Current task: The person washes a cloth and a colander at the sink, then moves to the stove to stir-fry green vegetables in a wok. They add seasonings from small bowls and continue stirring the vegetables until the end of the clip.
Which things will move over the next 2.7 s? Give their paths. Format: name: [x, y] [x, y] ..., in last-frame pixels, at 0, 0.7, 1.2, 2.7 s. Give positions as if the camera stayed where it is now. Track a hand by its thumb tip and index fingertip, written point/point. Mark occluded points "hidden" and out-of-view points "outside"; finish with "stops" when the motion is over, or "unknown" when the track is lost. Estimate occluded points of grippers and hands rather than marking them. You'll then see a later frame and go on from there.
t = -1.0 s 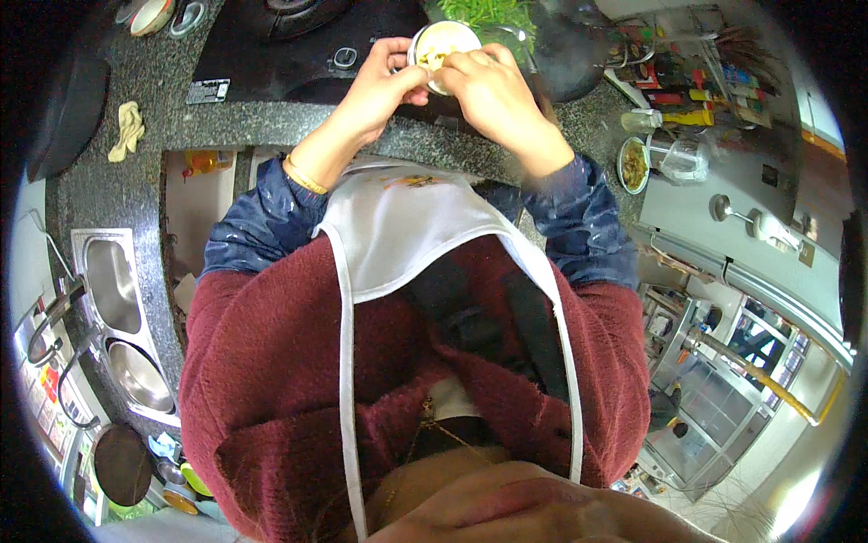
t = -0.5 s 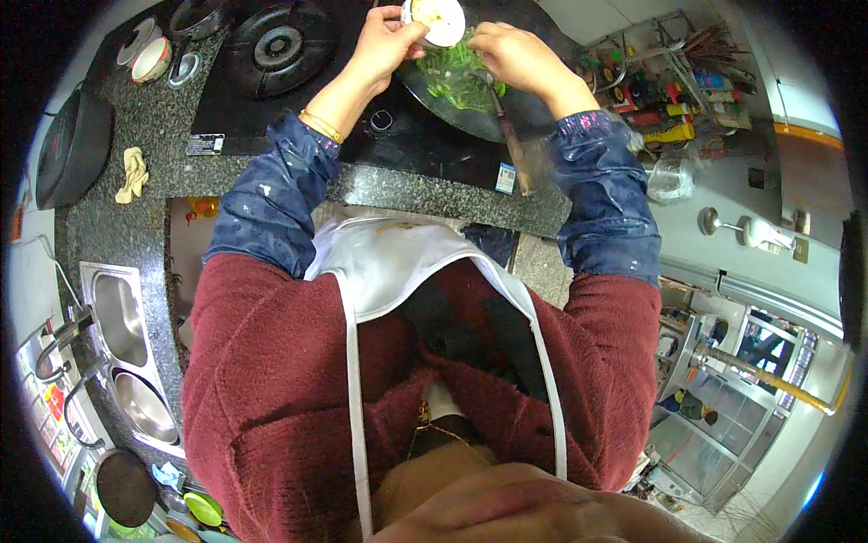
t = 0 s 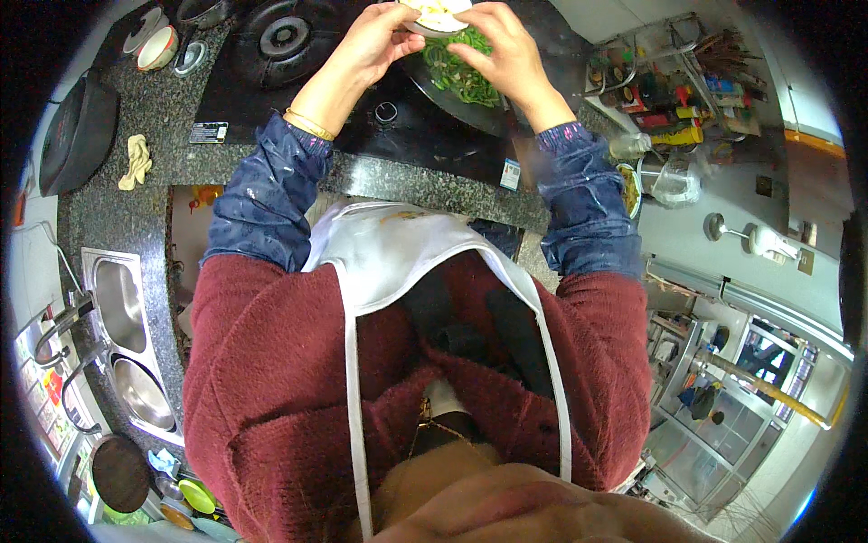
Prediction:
small white bowl: [437, 12] [200, 159] [159, 118] [159, 118]
left hand: [408, 11]/[416, 12] [201, 166]/[205, 158] [181, 128]/[180, 137] [299, 180]/[294, 166]
right hand: [457, 42]/[458, 19] [553, 100]/[548, 76] [549, 134]/[550, 90] [523, 132]/[522, 112]

